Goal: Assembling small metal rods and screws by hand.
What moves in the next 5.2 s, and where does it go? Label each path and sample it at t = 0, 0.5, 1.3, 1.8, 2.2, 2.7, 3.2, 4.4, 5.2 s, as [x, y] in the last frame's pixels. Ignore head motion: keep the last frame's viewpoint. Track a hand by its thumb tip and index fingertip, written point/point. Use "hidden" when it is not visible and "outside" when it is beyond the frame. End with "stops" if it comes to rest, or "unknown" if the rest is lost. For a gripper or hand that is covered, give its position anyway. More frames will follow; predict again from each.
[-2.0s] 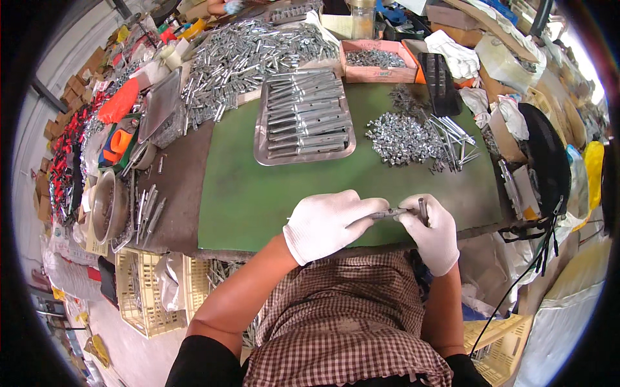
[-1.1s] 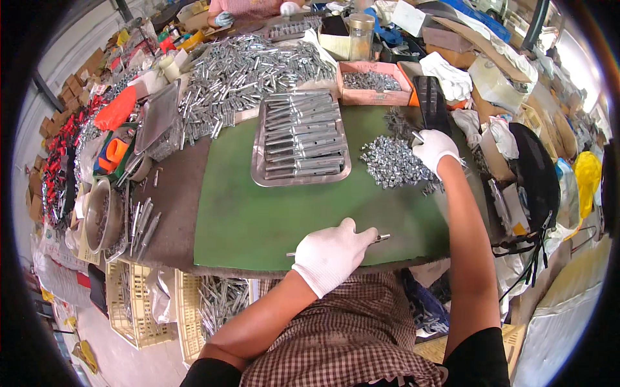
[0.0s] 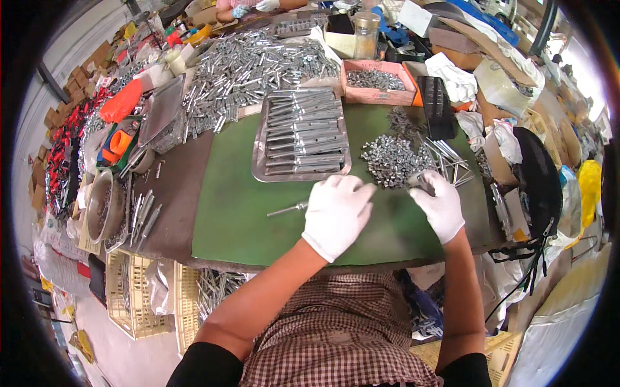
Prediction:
steel tube and rod assembly: [310, 204] [306, 188] stops
short metal punch tool: [426, 185] [422, 177] [424, 151] [410, 161] [427, 151] [420, 121] [424, 122] [435, 174] [435, 163]
left hand: [367, 203]/[373, 189] [399, 185]/[395, 179] [402, 153]/[399, 151] [374, 126]/[375, 124] [361, 125]/[361, 124] [383, 156]/[394, 153] [369, 136]/[378, 133] [406, 168]/[402, 165] [414, 163]/[412, 161]
right hand: [414, 193]/[413, 183] [411, 183]/[411, 171] [414, 155]/[413, 144] [408, 165]/[412, 163] [424, 157]/[424, 153] [415, 121]/[416, 119] [418, 129]/[424, 124] [425, 176]/[429, 170] [422, 171]/[423, 173]

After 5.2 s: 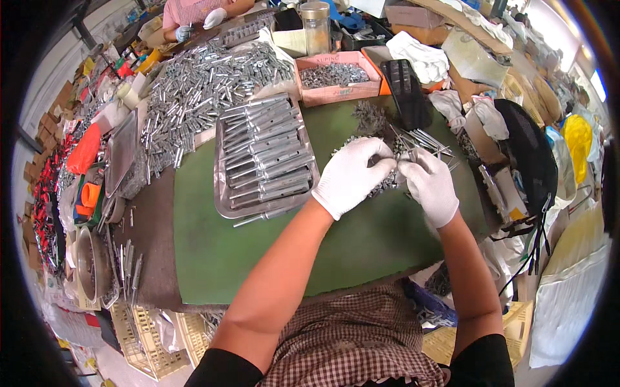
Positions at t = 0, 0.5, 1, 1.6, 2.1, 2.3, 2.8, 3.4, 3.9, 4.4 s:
short metal punch tool: [414, 158] [420, 167] [398, 153] [386, 137] [386, 103] [377, 98] [389, 111] [409, 159] [410, 148] [393, 166]
left hand: [390, 165]/[387, 161] [385, 166]/[382, 159] [366, 152]/[357, 148] [338, 118]/[336, 110] [315, 113]/[314, 105] [319, 114]/[318, 106] [367, 133]/[369, 121] [377, 155]/[373, 153] [383, 156]/[377, 151] [325, 114]/[329, 111]
right hand: [400, 170]/[401, 170] [404, 169]/[407, 165] [393, 155]/[395, 150] [385, 140]/[387, 136] [383, 109]/[384, 104] [374, 107]/[378, 98] [377, 126]/[370, 110] [400, 169]/[401, 153] [394, 158]/[396, 151] [388, 170]/[392, 165]

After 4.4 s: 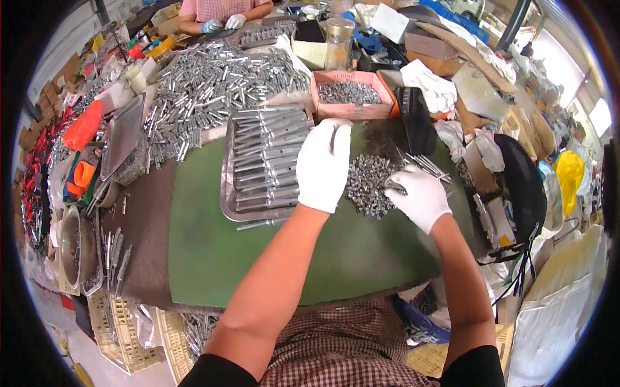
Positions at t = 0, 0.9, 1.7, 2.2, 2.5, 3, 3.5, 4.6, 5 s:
short metal punch tool: [396, 187] [396, 131] [394, 131] [412, 237] [398, 249] [407, 247] [397, 258] [417, 220] [397, 239]
left hand: [343, 130]/[345, 128] [334, 128]/[338, 124] [370, 143]/[370, 132] [388, 243]/[388, 236] [373, 249]/[369, 245] [369, 179]/[370, 169] [368, 263]/[375, 255] [361, 254]/[360, 251] [309, 236]/[303, 223]
right hand: [391, 190]/[395, 186] [391, 135]/[392, 130] [385, 143]/[383, 134] [395, 242]/[393, 236] [390, 250]/[395, 243] [398, 246]/[403, 240] [381, 261]/[386, 255] [399, 224]/[401, 217] [389, 242]/[393, 237]

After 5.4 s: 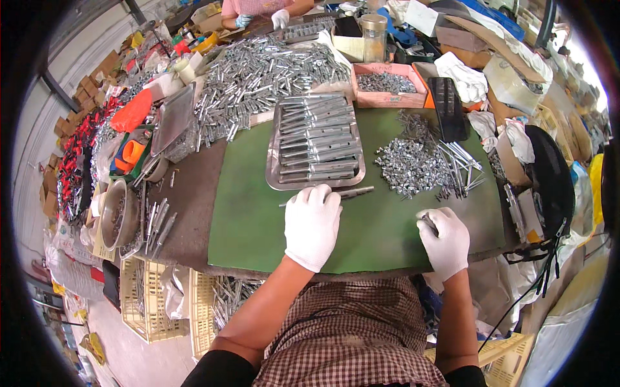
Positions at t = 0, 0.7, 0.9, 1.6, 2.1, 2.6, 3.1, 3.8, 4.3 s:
steel tube and rod assembly: [327, 197] [337, 219] [349, 225] [360, 243] [241, 254] [318, 257] [371, 252] [366, 252] [364, 252]
short metal punch tool: [430, 224] [437, 229] [448, 219] [448, 222] [446, 241] [445, 258] [436, 253] [424, 245] [434, 192]
crumpled white rag: [518, 141] [518, 141] [518, 141] [518, 141] [506, 126] [431, 238] [521, 133] [520, 145] [520, 145]
left hand: [337, 209]/[337, 194] [351, 220]/[350, 211] [360, 232]/[360, 218] [367, 248]/[380, 238] [242, 262]/[241, 246] [313, 265]/[319, 249] [382, 252]/[389, 244] stops
right hand: [424, 224]/[424, 219] [427, 230]/[424, 223] [440, 217]/[438, 212] [432, 221]/[433, 215] [513, 138]/[518, 144] [438, 253]/[437, 236] [522, 151]/[531, 138] [413, 247]/[413, 243] [432, 196]/[436, 189]

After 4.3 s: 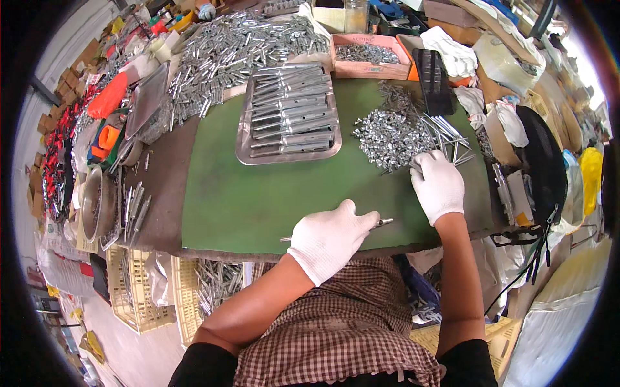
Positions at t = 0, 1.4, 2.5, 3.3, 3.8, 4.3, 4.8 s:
steel tube and rod assembly: [341, 230] [354, 230] [346, 237] [346, 231] [346, 228] hidden hidden
short metal punch tool: [417, 167] [429, 170] [400, 231] [429, 199] [431, 204] hidden hidden
left hand: [361, 229]/[367, 221] [366, 233]/[376, 219] [367, 235]/[372, 224] [361, 235]/[377, 217] [371, 231]/[366, 226] [190, 306]/[191, 306] [224, 288]/[223, 286]
right hand: [415, 171]/[419, 164] [424, 178]/[431, 167] [391, 233]/[396, 226] [444, 180]/[422, 206] [441, 188]/[426, 215] [408, 180]/[398, 168] [402, 181]/[399, 173]

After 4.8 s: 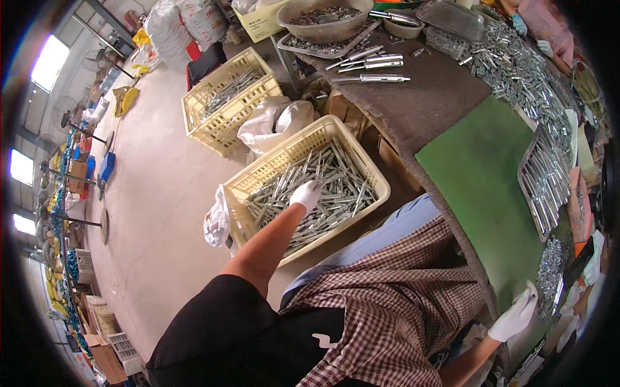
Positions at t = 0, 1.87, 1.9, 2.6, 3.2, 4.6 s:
short metal punch tool: hidden [508, 298] [508, 298] [507, 299] [509, 299] [521, 310]
left hand: [320, 191]/[318, 187] [547, 175]/[553, 172] [556, 179]/[560, 175] [553, 182]/[551, 177] [523, 206]/[527, 194] [515, 298]/[522, 283]
right hand: [529, 292]/[528, 284] [506, 294]/[517, 282] [505, 293]/[517, 280] [502, 296]/[515, 283] [506, 295]/[518, 283] [521, 307]/[515, 294]

